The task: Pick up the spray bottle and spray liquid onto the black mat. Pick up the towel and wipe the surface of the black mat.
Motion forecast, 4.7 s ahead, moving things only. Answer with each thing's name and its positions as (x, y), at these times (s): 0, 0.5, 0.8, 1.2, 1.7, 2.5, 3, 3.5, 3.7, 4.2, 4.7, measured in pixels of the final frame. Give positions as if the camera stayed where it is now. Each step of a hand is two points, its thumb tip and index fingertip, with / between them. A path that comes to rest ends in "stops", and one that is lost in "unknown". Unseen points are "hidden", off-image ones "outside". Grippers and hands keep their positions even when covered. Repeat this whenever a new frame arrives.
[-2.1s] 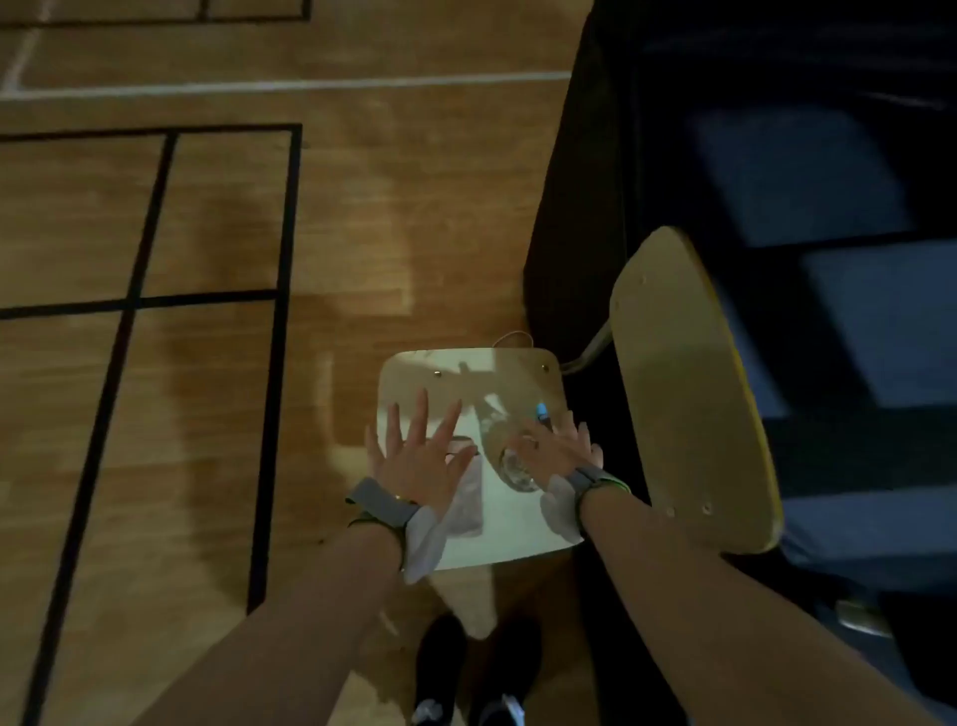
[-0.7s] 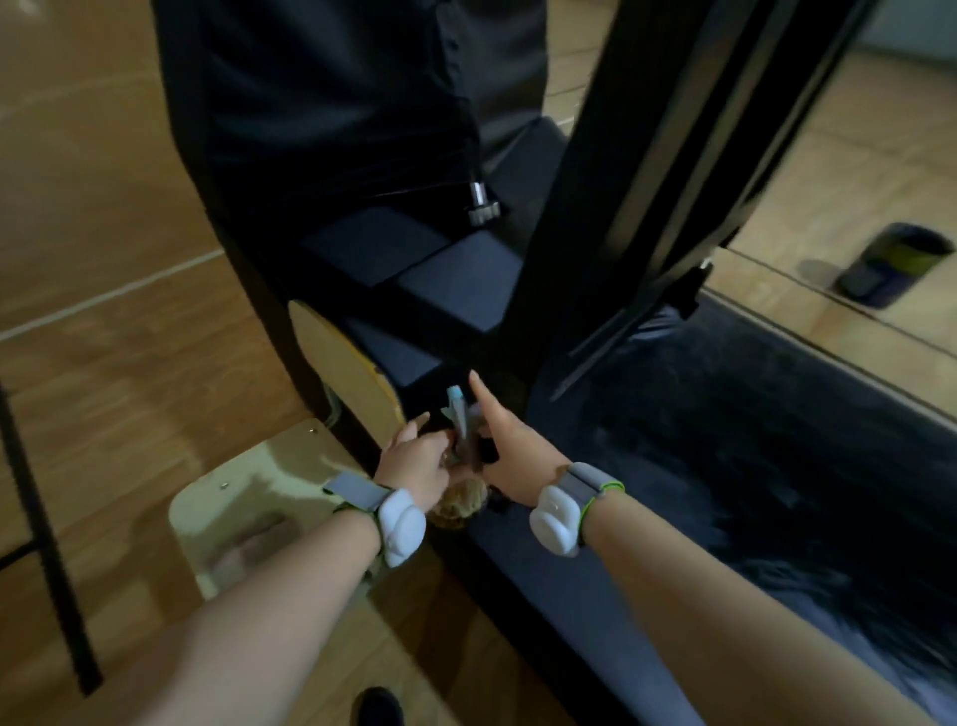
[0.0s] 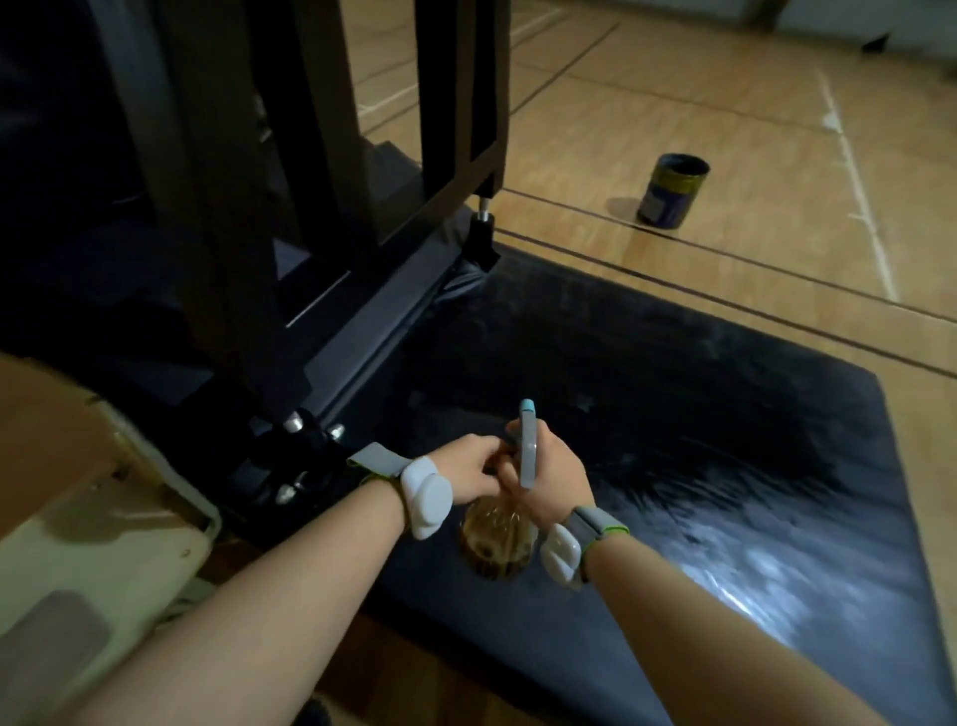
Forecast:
amber spray bottle with blue nozzle: (502, 518) (585, 560) (603, 588) (638, 583) (733, 632) (744, 588) (473, 512) (240, 537) (161, 547) (43, 540) (88, 553)
left hand: (496, 489)/(508, 466) (507, 453)/(503, 389) (525, 465)/(526, 401) (541, 477)/(546, 411) (631, 500)/(644, 434) (722, 543)/(764, 501) (491, 423)/(463, 460) (208, 442)/(173, 500) (115, 467)/(69, 533) outside outside
right hand: (497, 457)/(508, 426) (591, 474)/(602, 479) (608, 488)/(621, 504) (687, 503)/(687, 508) (813, 561)/(815, 584) (785, 509)/(815, 495) (472, 459)/(491, 397) (185, 512)/(219, 435) (106, 518)/(139, 480) outside/(16, 509) (24, 529)/(64, 527)

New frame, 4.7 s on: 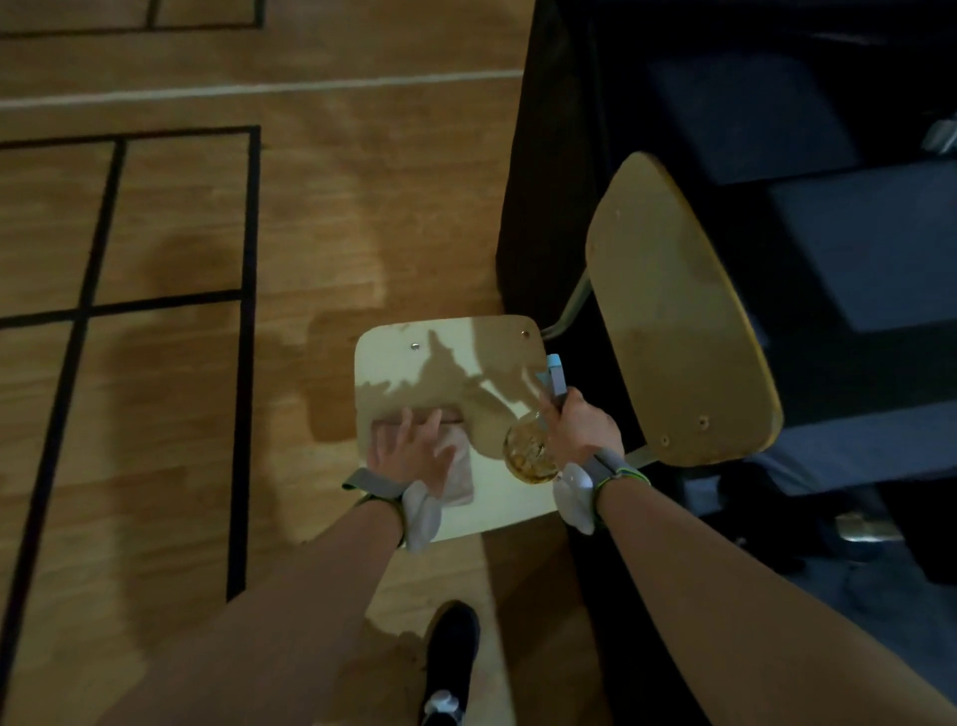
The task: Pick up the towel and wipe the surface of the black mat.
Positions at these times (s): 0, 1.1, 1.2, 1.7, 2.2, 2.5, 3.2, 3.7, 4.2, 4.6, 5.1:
small beige towel: (423, 463) (449, 440) (483, 451) (663, 415) outside hidden outside outside outside outside outside
left hand: (451, 441)/(432, 405) (474, 439)/(464, 439) (491, 416)/(484, 422) (771, 380)/(696, 347) unknown
right hand: (540, 394)/(557, 415) (535, 417)/(573, 350) (545, 416)/(563, 344) (680, 408)/(716, 376) outside unknown

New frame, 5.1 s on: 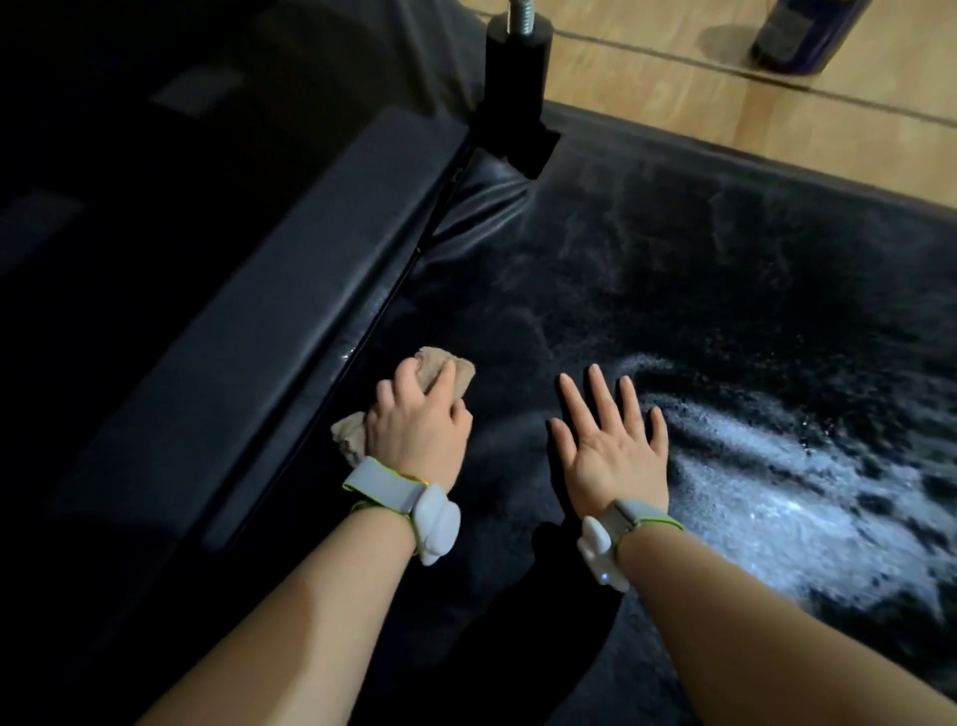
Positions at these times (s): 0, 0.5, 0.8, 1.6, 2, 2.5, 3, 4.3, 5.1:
small beige towel: (426, 380) (409, 351) (528, 398) (422, 314) (476, 359) (529, 434) (443, 412) (339, 477) (315, 487)
left hand: (452, 415)/(449, 376) (400, 378)/(406, 357) (550, 425)/(566, 404) (411, 332)/(417, 309) (464, 380)/(483, 365) (512, 444)/(540, 430) (424, 434)/(457, 416) (342, 515)/(328, 472) (308, 527)/(312, 489)
right hand: (556, 418)/(568, 371) (558, 422)/(570, 375) (561, 421)/(571, 375) (558, 421)/(576, 373) (568, 418)/(583, 371) (573, 419)/(587, 371) (537, 471)/(576, 427) (536, 471)/(566, 427) (518, 520)/(538, 462)

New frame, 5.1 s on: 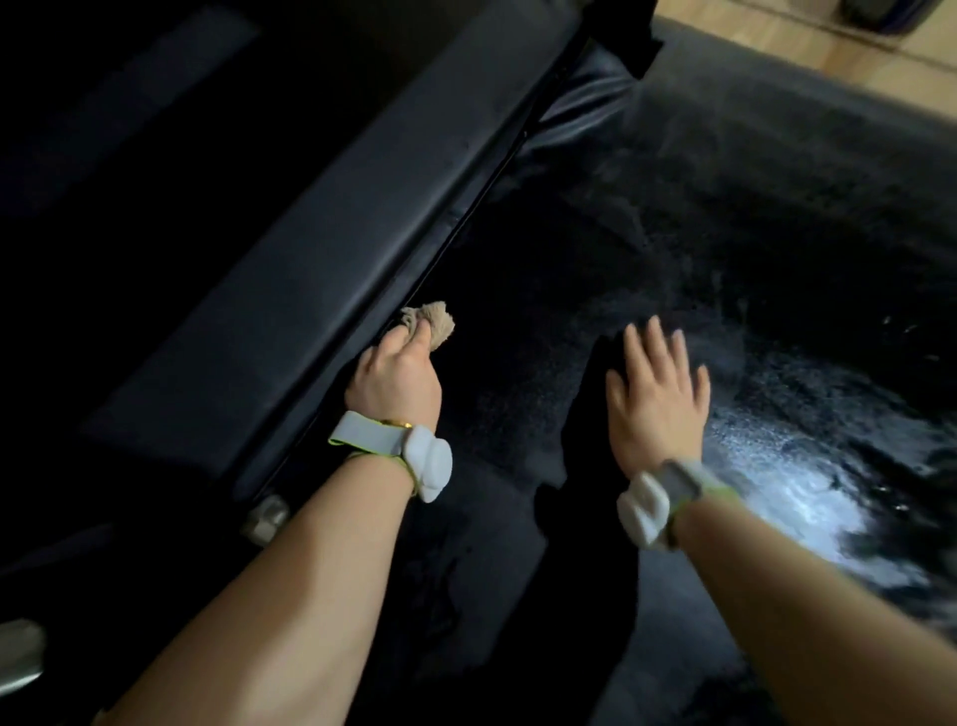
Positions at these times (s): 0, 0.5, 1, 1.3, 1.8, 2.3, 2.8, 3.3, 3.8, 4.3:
small beige towel: (425, 328) (558, 433) (539, 421) (558, 429) (557, 432) (369, 345) (568, 438) (571, 457) (446, 398) (553, 457)
left hand: (416, 362)/(421, 330) (563, 463)/(577, 444) (553, 426)/(537, 404) (571, 459)/(551, 413) (563, 457)/(557, 419) (376, 380)/(370, 352) (556, 459)/(576, 435) (563, 484)/(587, 459) (438, 429)/(446, 393) (536, 485)/(558, 450)
right hand: (612, 368)/(633, 321) (598, 439)/(612, 388) stops

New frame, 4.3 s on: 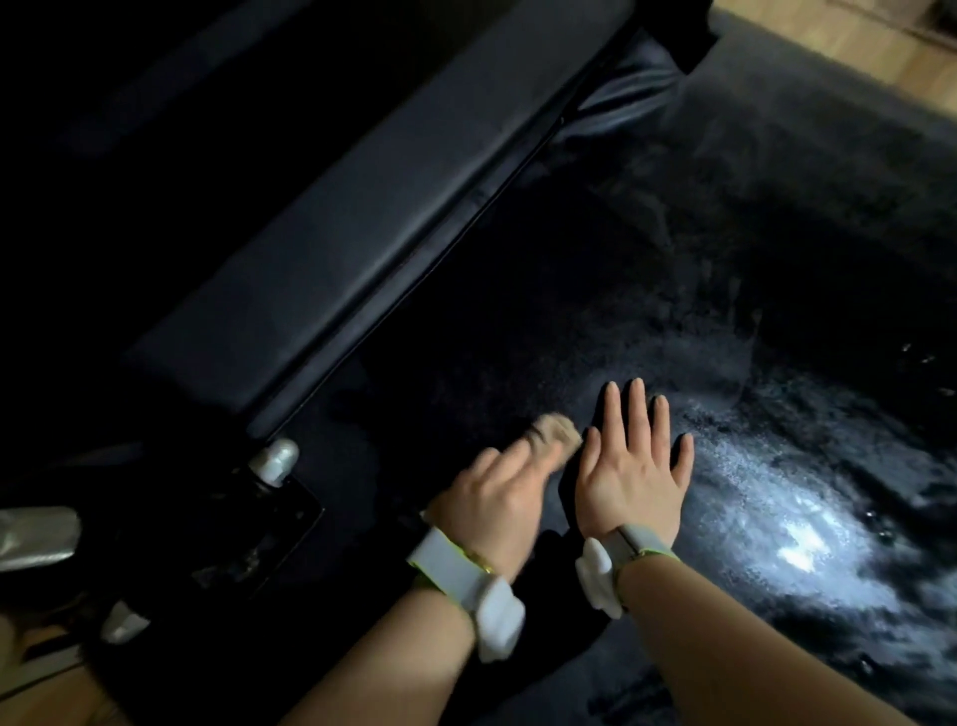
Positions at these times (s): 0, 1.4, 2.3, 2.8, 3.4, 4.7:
small beige towel: (549, 439) (464, 471) (398, 493) (344, 573) (304, 638) (337, 586)
left hand: (530, 463)/(555, 432) (455, 487)/(470, 462) (396, 531)/(406, 490) (338, 616)/(355, 558) (304, 677)/(313, 630) (340, 612)/(351, 572)
right hand: (598, 429)/(618, 383) (513, 435)/(512, 382) (509, 444)/(508, 391) (509, 442)/(506, 389) (507, 446)/(506, 390) (522, 428)/(518, 377)

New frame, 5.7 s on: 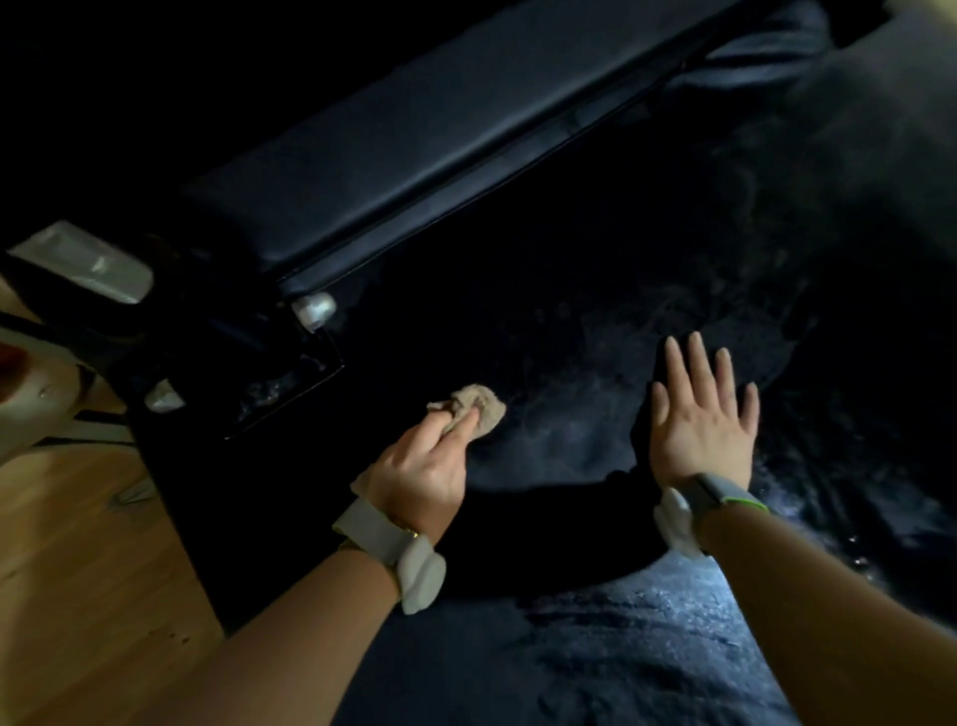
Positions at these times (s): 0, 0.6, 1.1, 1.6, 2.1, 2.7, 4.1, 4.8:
small beige towel: (468, 412) (512, 318) (517, 343) (516, 339) (411, 432) (342, 488) (467, 642) (499, 506)
left hand: (455, 430)/(471, 408) (499, 333)/(511, 305) (497, 365)/(521, 339) (485, 361)/(511, 333) (384, 455)/(417, 423) (310, 504)/(338, 479) (444, 661)/(485, 632) (477, 525)/(503, 490)
right hand: (661, 384)/(675, 339) (652, 389)/(667, 345) (646, 383)/(662, 341) (524, 478)/(556, 434) (528, 471)/(558, 423) (531, 471)/(561, 424) (537, 475)/(566, 426) (680, 484)/(708, 438)

